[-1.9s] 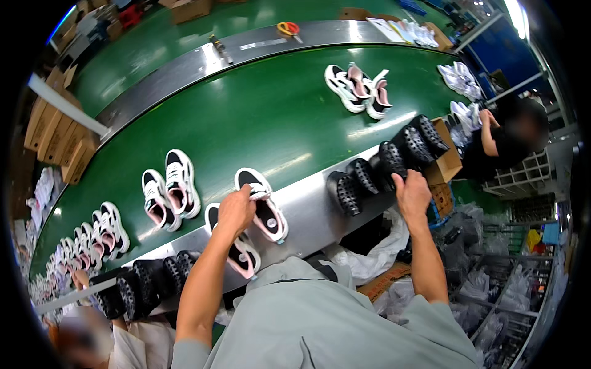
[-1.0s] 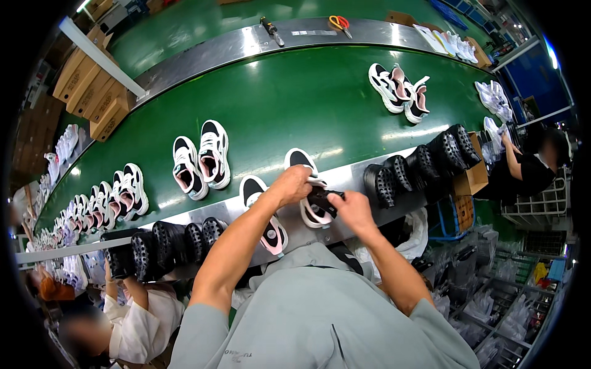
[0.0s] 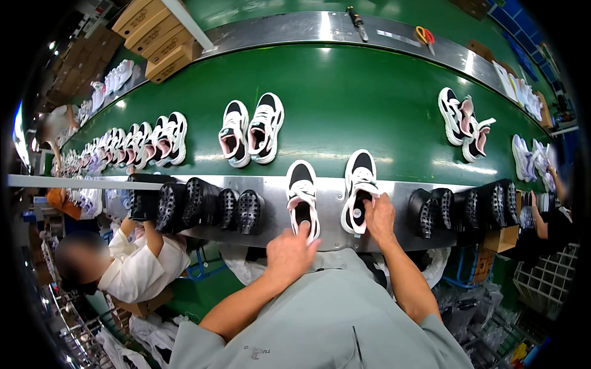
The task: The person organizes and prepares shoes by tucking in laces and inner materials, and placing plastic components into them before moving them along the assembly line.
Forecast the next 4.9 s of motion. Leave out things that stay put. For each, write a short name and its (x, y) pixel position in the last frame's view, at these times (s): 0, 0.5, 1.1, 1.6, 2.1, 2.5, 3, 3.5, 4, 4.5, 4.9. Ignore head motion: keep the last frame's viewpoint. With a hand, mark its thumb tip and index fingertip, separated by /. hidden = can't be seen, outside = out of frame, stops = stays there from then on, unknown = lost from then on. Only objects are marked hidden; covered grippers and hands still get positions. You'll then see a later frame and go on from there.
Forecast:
black and white sneaker with pink lining: (302, 199) (275, 199) (275, 199) (317, 186) (319, 190) (319, 193) (321, 194) (318, 188) (318, 193) (324, 202) (325, 218)
black perforated plastic shoe insert: hidden hidden (257, 196) (318, 237) (337, 208) hidden hidden hidden hidden hidden hidden
left hand: (319, 245)/(308, 232) (268, 225)/(256, 214) (270, 231)/(246, 216) (316, 205)/(317, 202) (333, 192)/(324, 191) (331, 193)/(323, 196) (304, 212)/(299, 194) (322, 208)/(322, 187) (326, 221)/(327, 216) (321, 234)/(300, 211) (311, 245)/(301, 214)
right hand: (367, 201)/(374, 195) (373, 237)/(388, 238) (303, 209)/(301, 203) (322, 251)/(343, 229) (340, 221)/(356, 214) (335, 210)/(335, 205) (333, 206)/(326, 201) (330, 199)/(328, 191) (341, 189)/(335, 190) (335, 198)/(332, 197) (338, 228)/(338, 228)

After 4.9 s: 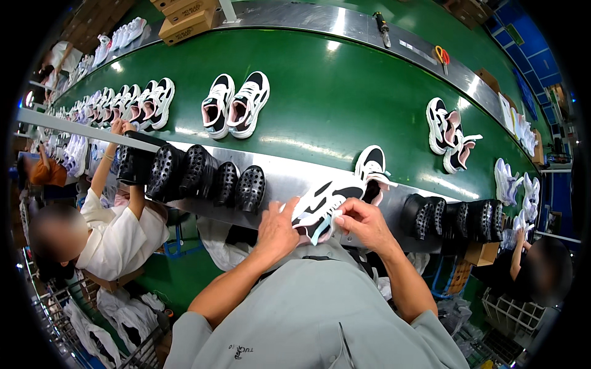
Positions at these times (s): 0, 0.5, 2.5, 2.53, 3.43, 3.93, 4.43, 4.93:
black and white sneaker with pink lining: (325, 207) (319, 213) (319, 186) stops
black and white sneaker with pink lining: (372, 173) (372, 173) (370, 188) (371, 188) (375, 185) (365, 185) (369, 184) (376, 195)
left hand: (303, 234)/(297, 201) (294, 214)/(326, 191) (356, 190)/(346, 190) (357, 190)/(347, 190) (368, 216)/(353, 210) (349, 193)/(337, 195) (357, 203)/(343, 203) (353, 199)/(343, 205)
right hand: (337, 218)/(337, 219) (328, 222)/(331, 221) (370, 193)/(374, 186) (370, 193)/(374, 187) (357, 207)/(364, 207) (351, 207)/(351, 211) (349, 206)/(350, 208) (377, 177)/(371, 188)

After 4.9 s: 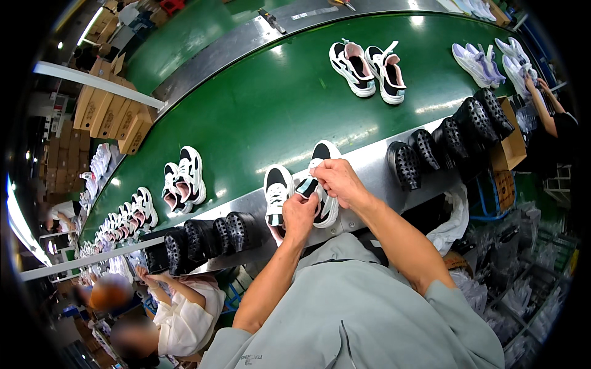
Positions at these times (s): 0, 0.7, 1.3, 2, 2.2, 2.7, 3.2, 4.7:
black and white sneaker with pink lining: (322, 183) (320, 181) (319, 176) (316, 172) (314, 173) (324, 179) (322, 181) (331, 185)
left hand: (314, 195)/(312, 205) (311, 195)/(313, 203) (320, 198)/(318, 203) (321, 210)/(314, 202) (319, 208)/(315, 202) (324, 208)/(318, 211) (328, 207)/(321, 214) (330, 210)/(329, 216)
right hand: (315, 165)/(318, 177) (326, 192)/(329, 196) (330, 193)/(332, 195) (328, 209)/(330, 192) (327, 208)/(325, 195) (327, 197)/(330, 195) (327, 199)/(333, 201) (339, 202)/(344, 207)

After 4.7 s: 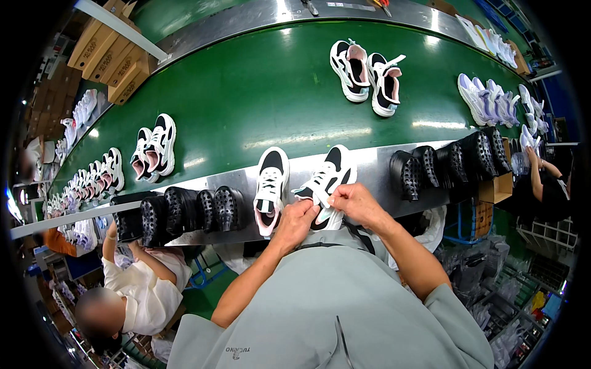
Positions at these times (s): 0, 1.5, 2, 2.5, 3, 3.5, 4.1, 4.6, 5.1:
black and white sneaker with pink lining: (271, 189) (278, 187) (290, 171) (300, 173) (218, 129) (199, 140) stops
black and white sneaker with pink lining: (327, 183) (327, 175) (322, 159) (330, 168) (246, 122) (229, 127) stops
black and white sneaker with pink lining: (350, 70) (350, 70) (350, 70) (350, 70) (350, 70) (340, 80) (303, 180) stops
black and white sneaker with pink lining: (384, 84) (384, 84) (384, 84) (384, 84) (373, 86) (364, 81) (326, 170) (329, 169) (332, 170)
black perforated plastic shoe insert: hidden hidden hidden hidden hidden hidden (463, 165) (459, 163) (350, 189)
left hand: (317, 207)/(313, 213) (286, 231)/(286, 222) (308, 217)/(311, 207) (329, 220)/(331, 199) (251, 155)/(242, 144) (310, 200)/(305, 190) (288, 184)/(278, 151) (323, 168)/(312, 165) (338, 167)/(329, 169)
right hand: (328, 201)/(332, 207) (337, 197)/(343, 185) (301, 199)/(297, 192) (350, 176)/(350, 173) (380, 113)/(379, 88) (344, 112)/(346, 103) (360, 211)/(370, 196) (457, 178)/(469, 179) (357, 196)/(370, 199)

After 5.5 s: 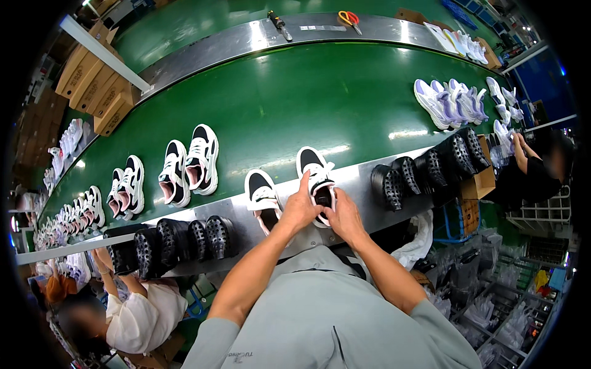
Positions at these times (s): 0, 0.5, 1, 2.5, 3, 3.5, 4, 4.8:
black and white sneaker with pink lining: (264, 201) (265, 206) (297, 193) (299, 184) (288, 196) (291, 189) (293, 196) (283, 199)
black and white sneaker with pink lining: (317, 183) (313, 188) (327, 196) (316, 190) stops
black perforated plastic shoe insert: (169, 242) (169, 242) (169, 242) (315, 229) (302, 203) hidden hidden hidden
left hand: (320, 207)/(307, 173) (291, 241)/(275, 228) (192, 251)/(183, 253) (307, 187)/(298, 176) (290, 192)/(288, 194) (290, 214)/(277, 193) (282, 210)/(275, 193) (287, 216)/(291, 209)
right hand: (328, 207)/(336, 192) (325, 200)/(332, 188) (338, 223)/(347, 221) (327, 235)/(342, 226) (307, 217)/(305, 200) (301, 202)/(309, 185) (306, 203)/(291, 202) (311, 184)/(315, 192)

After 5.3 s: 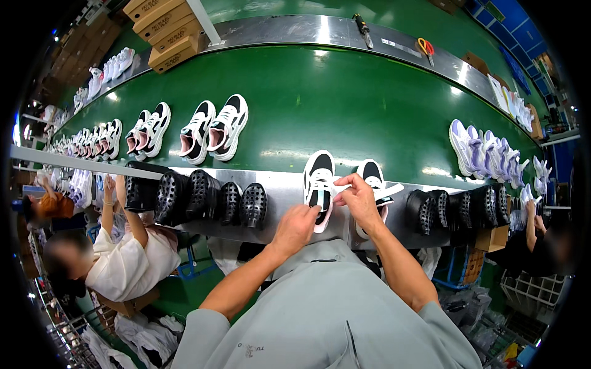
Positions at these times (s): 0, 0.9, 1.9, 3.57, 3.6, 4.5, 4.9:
black and white sneaker with pink lining: (319, 189) (333, 195) (321, 189) (326, 180) stops
left hand: (312, 219)/(315, 207) (302, 206)/(317, 176) (300, 217)/(292, 194) (350, 218)/(354, 213) (350, 218)/(353, 213) (336, 208)/(328, 209) (327, 203)/(325, 210)
right hand: (343, 192)/(339, 182) (342, 213)/(344, 213) (336, 201)/(343, 197) (355, 215)/(358, 220) (354, 215)/(356, 219) (361, 181)/(360, 190) (346, 202)/(348, 209)

